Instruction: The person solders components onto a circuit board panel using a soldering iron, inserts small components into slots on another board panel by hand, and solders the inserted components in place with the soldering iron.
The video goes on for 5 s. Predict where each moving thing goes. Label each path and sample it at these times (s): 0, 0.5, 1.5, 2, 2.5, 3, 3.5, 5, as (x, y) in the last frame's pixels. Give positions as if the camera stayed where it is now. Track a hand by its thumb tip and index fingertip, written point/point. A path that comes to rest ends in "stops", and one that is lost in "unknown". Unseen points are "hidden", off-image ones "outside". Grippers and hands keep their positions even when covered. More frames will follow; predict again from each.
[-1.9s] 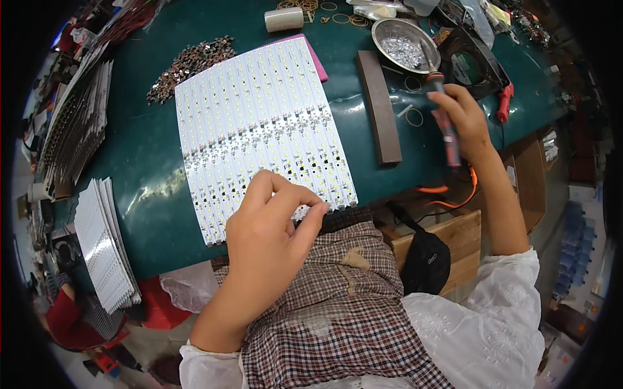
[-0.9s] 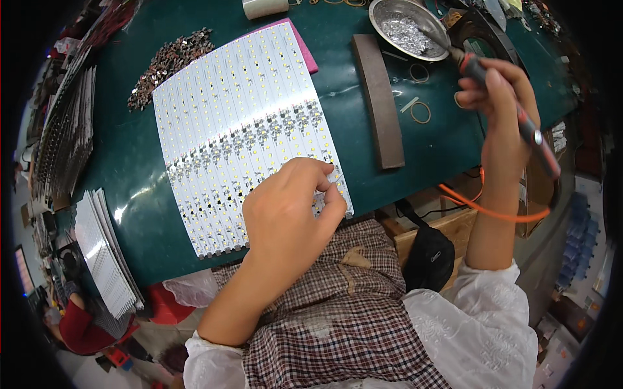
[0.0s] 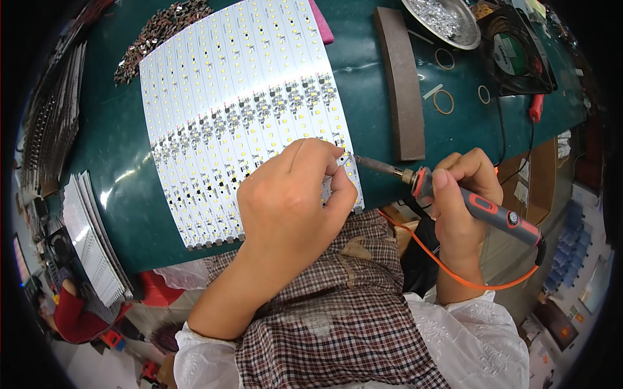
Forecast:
gray and red soldering iron: (450, 194) (446, 191) (452, 191) (433, 196) (431, 197) (437, 196) (418, 200) (403, 207)
left hand: (329, 171)/(328, 169) (329, 168)/(327, 168) (321, 174)/(321, 174) (315, 170)/(315, 172) (318, 169)/(318, 170) (305, 174)/(305, 172) (300, 171)/(302, 172) (286, 175)/(286, 174)
right hand: (433, 170)/(449, 180) (429, 169)/(445, 178) (442, 169)/(458, 179) (409, 180)/(430, 183) (410, 180)/(431, 186) (419, 178)/(438, 184) (391, 182)/(414, 185) (373, 192)/(398, 193)

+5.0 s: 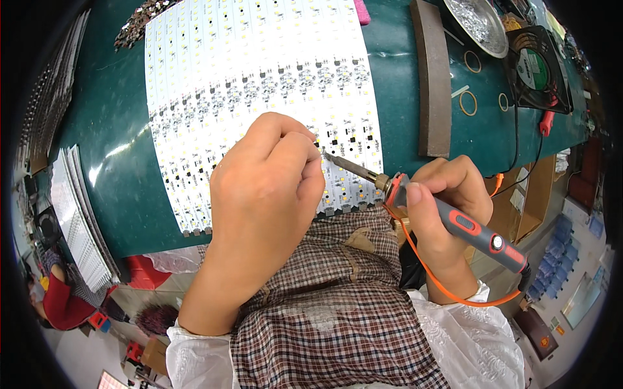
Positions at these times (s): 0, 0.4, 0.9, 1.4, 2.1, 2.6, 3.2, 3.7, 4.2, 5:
gray and red soldering iron: (429, 205) (428, 203) (419, 204) (413, 204) (416, 207) (397, 207) (399, 209) (393, 212) (378, 212) (386, 211)
thin solder wire: hidden hidden (284, 166) (273, 171) (258, 178) (261, 174) (264, 170) (257, 173) (246, 178) (230, 187)
left hand: (304, 158)/(305, 158) (301, 161)/(302, 158) (283, 163)/(282, 165) (288, 162)/(288, 159) (258, 170)/(259, 169) (268, 165)/(267, 165) (263, 168)/(264, 165) (258, 175)/(250, 173) (254, 170)/(252, 170) (234, 180)/(230, 181)
right hand: (400, 186)/(425, 189) (405, 186)/(426, 189) (390, 188)/(415, 188) (382, 186)/(407, 188) (391, 189)/(414, 189) (364, 190)/(390, 188) (365, 192)/(391, 192) (363, 193)/(388, 191) (345, 198)/(371, 193) (354, 195)/(382, 192)

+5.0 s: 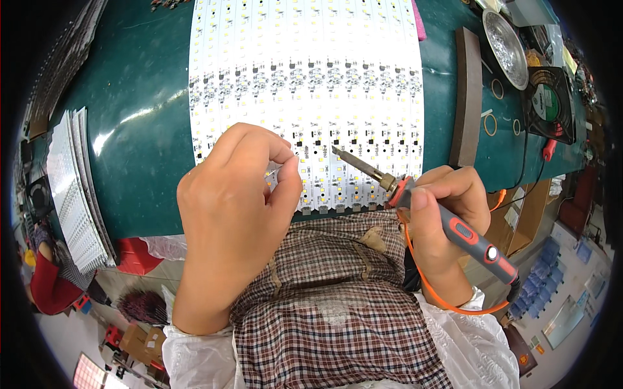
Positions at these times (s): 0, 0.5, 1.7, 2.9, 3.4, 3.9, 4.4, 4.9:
gray and red soldering iron: (430, 209) (408, 210) (402, 214) (392, 214) (374, 214) (373, 215) (376, 215) (355, 212)
thin solder wire: (275, 171) hidden (261, 169) (246, 169) (242, 167) (237, 165) stops
left hand: (279, 164)/(279, 164) (286, 159)/(284, 159) (267, 163)/(265, 163) (254, 163)/(251, 161) (258, 167)/(251, 165) (260, 163)/(252, 166) (235, 164)/(231, 162) (238, 162)/(231, 163)
right hand: (403, 192)/(428, 192) (376, 199)/(402, 194) (372, 202)/(400, 197) (362, 204)/(390, 196) (342, 205)/(371, 195) (344, 205)/(373, 197) (348, 207)/(377, 195) (325, 207)/(353, 193)

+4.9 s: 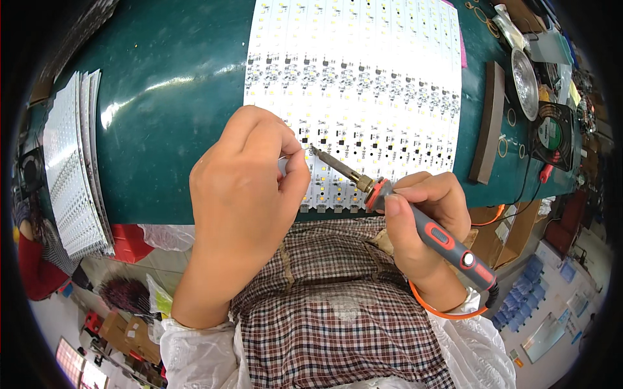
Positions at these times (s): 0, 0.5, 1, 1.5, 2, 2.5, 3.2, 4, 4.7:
gray and red soldering iron: (406, 212) (406, 214) (411, 213) (394, 212) (393, 212) (392, 214) (401, 212) (377, 212) (378, 213)
thin solder wire: (286, 157) (274, 157) (261, 157) (267, 157) (272, 158) (282, 154) hidden hidden (251, 162)
left hand: (288, 152)/(285, 152) (293, 150)/(290, 149) (270, 152)/(266, 148) (260, 156)/(260, 152) (269, 156)/(269, 153) (274, 156)/(274, 150) (249, 156)/(252, 154) (258, 154)/(256, 151) (256, 159)/(256, 153)
right hand: (378, 205)/(406, 195) (380, 203)/(407, 196) (384, 202)/(412, 195) (363, 202)/(391, 191) (363, 203)/(392, 192) (364, 204)/(393, 194) (370, 201)/(400, 193) (343, 206)/(374, 192) (350, 205)/(379, 194)

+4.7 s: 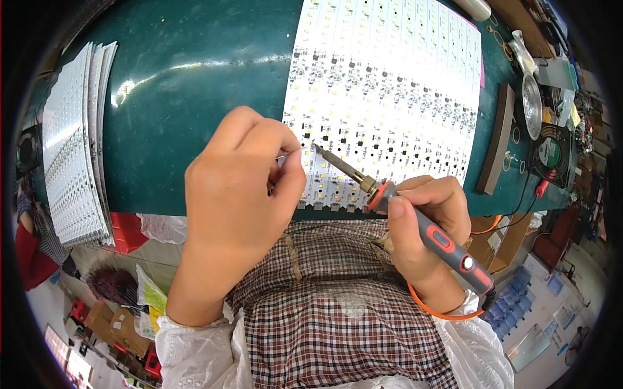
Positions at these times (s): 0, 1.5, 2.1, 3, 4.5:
gray and red soldering iron: (407, 215) (389, 212) (430, 204) (544, 199) (537, 219)
white LED circuit board panel: (390, 88) (390, 88) (390, 88) (447, 100) (384, 254)
thin solder wire: (285, 156) hidden (231, 132) hidden hidden
left hand: (290, 153)/(292, 148) (273, 152)/(277, 144) (236, 125)/(229, 121) (269, 101)/(256, 77) (265, 144)/(260, 109)
right hand: (382, 206)/(409, 197) (358, 209)/(389, 193) (410, 193)/(435, 185) (530, 166)/(549, 165) (513, 239)/(520, 211)

